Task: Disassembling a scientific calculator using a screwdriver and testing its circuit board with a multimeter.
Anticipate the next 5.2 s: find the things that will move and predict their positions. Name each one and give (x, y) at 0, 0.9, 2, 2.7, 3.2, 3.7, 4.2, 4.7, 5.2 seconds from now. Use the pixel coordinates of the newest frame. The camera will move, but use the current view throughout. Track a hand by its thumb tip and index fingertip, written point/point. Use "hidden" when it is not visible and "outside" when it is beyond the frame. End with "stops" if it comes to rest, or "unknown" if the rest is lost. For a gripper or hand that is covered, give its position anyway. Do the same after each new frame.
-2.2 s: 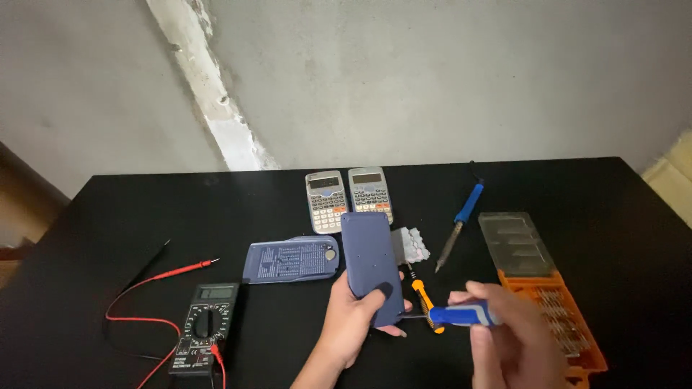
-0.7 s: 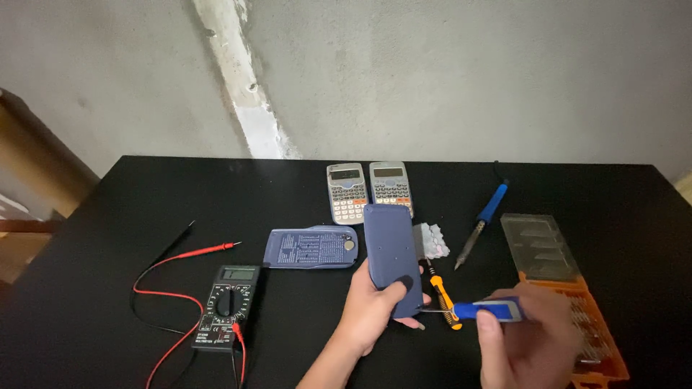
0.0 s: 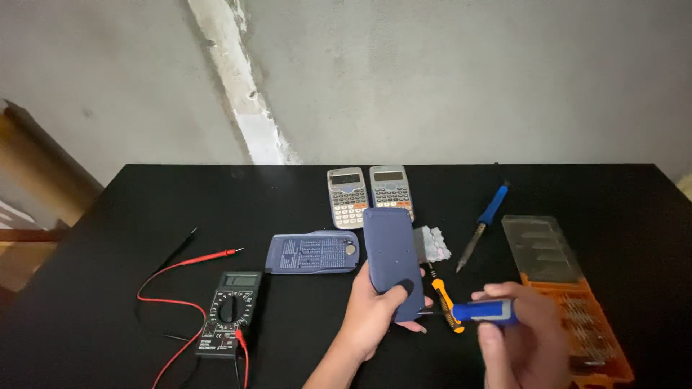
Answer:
left hand: (404, 291)/(401, 256) (404, 293)/(398, 252) (405, 294)/(402, 257) (408, 292)/(404, 257) (403, 293)/(406, 262) (400, 286)/(409, 262) (407, 283)/(411, 257) (384, 263)/(409, 257) (372, 257)/(410, 258)
right hand: (480, 334)/(497, 305) (471, 328)/(476, 301) (480, 323)/(518, 298) (484, 327)/(508, 298) (484, 327)/(507, 309) (468, 330)/(503, 313) (473, 326)/(509, 304) (468, 329)/(505, 305) (466, 329)/(491, 305)

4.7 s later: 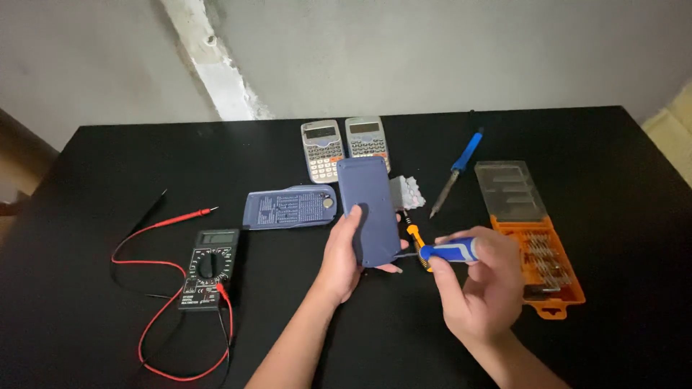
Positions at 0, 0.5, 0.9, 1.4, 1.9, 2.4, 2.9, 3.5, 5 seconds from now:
left hand: (355, 208)/(380, 202) (342, 203)/(382, 203) stops
right hand: (434, 263)/(467, 238) (432, 264)/(455, 240) (430, 264)/(448, 244) (431, 264)/(454, 235) (430, 264)/(456, 237) (437, 264)/(462, 236) (433, 268)/(451, 238) (441, 269)/(457, 236) (455, 263)/(481, 231)

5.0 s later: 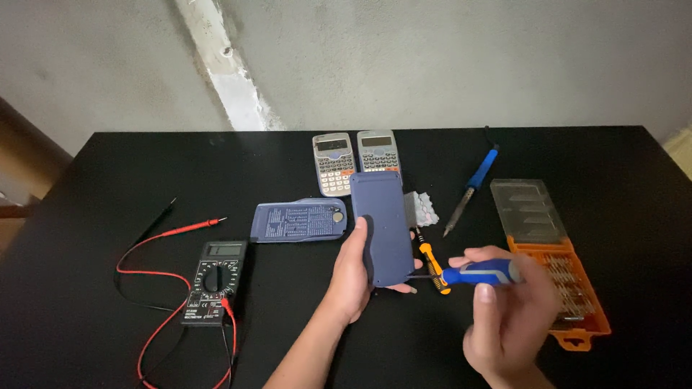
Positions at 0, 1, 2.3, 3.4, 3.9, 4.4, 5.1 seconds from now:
right hand: (481, 288)/(511, 254) (457, 291)/(482, 262) (455, 302)/(477, 262) (469, 296)/(483, 268) (462, 294)/(483, 263) stops

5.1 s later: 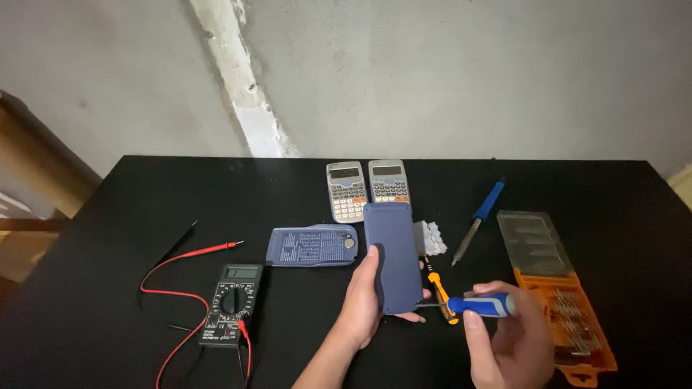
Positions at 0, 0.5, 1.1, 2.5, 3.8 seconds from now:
right hand: (468, 319)/(485, 296) (467, 322)/(479, 296) (467, 323)/(479, 297) (477, 318)/(531, 273) (460, 312)/(475, 304)

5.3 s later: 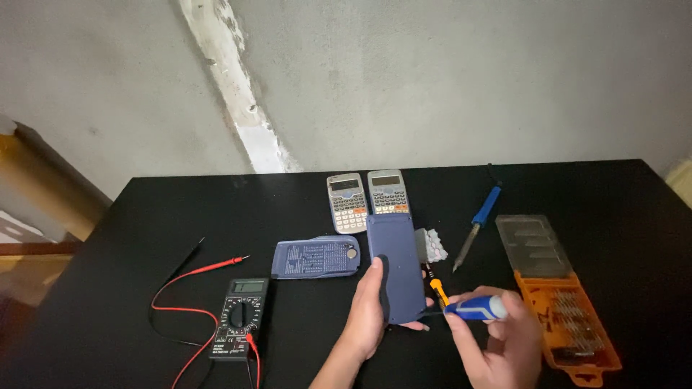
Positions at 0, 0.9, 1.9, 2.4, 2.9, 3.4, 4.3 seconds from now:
blue-backed scientific calculator: (397, 268) (396, 271) (396, 237) (396, 236) (395, 250) stops
blue and grey screwdriver: (468, 309) (479, 308) (476, 269) (479, 267) (447, 250) (434, 250) (434, 251)
left hand: (374, 258)/(410, 260) (375, 263)/(405, 258) (369, 233)/(408, 236) (369, 231)/(407, 231) (367, 248)/(398, 246) (362, 248)/(400, 242) (358, 245)/(405, 240)
right hand: (450, 322)/(475, 304) (468, 319)/(507, 281) (468, 277)/(503, 247) (457, 277)/(523, 243) (432, 265)/(466, 221) (426, 277)/(445, 224) (431, 278)/(438, 235)

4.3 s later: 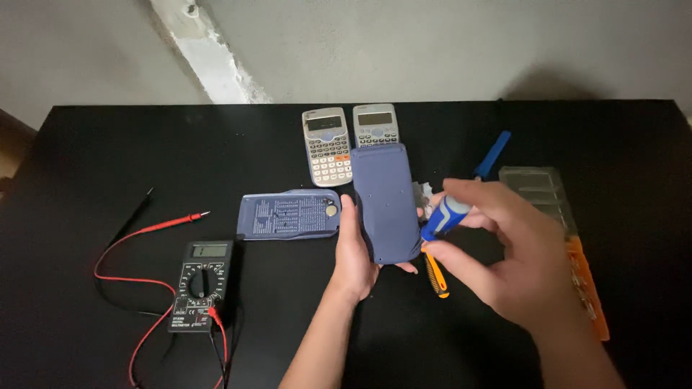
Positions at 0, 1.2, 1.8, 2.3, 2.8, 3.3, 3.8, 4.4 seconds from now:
blue and grey screwdriver: (442, 220) (454, 221) (459, 222) (459, 220) (464, 224) (478, 232) stops
orange and black screwdriver: (430, 263) (430, 263) (430, 263) (430, 263) (430, 263) (430, 263) (424, 266) (403, 270)
right hand: (433, 254)/(450, 201) (452, 238)/(468, 191) (462, 236)/(464, 196) (470, 236)/(472, 187) (467, 237)/(482, 193) (454, 249)/(451, 216) (466, 237)/(470, 233) (481, 217)/(486, 215)

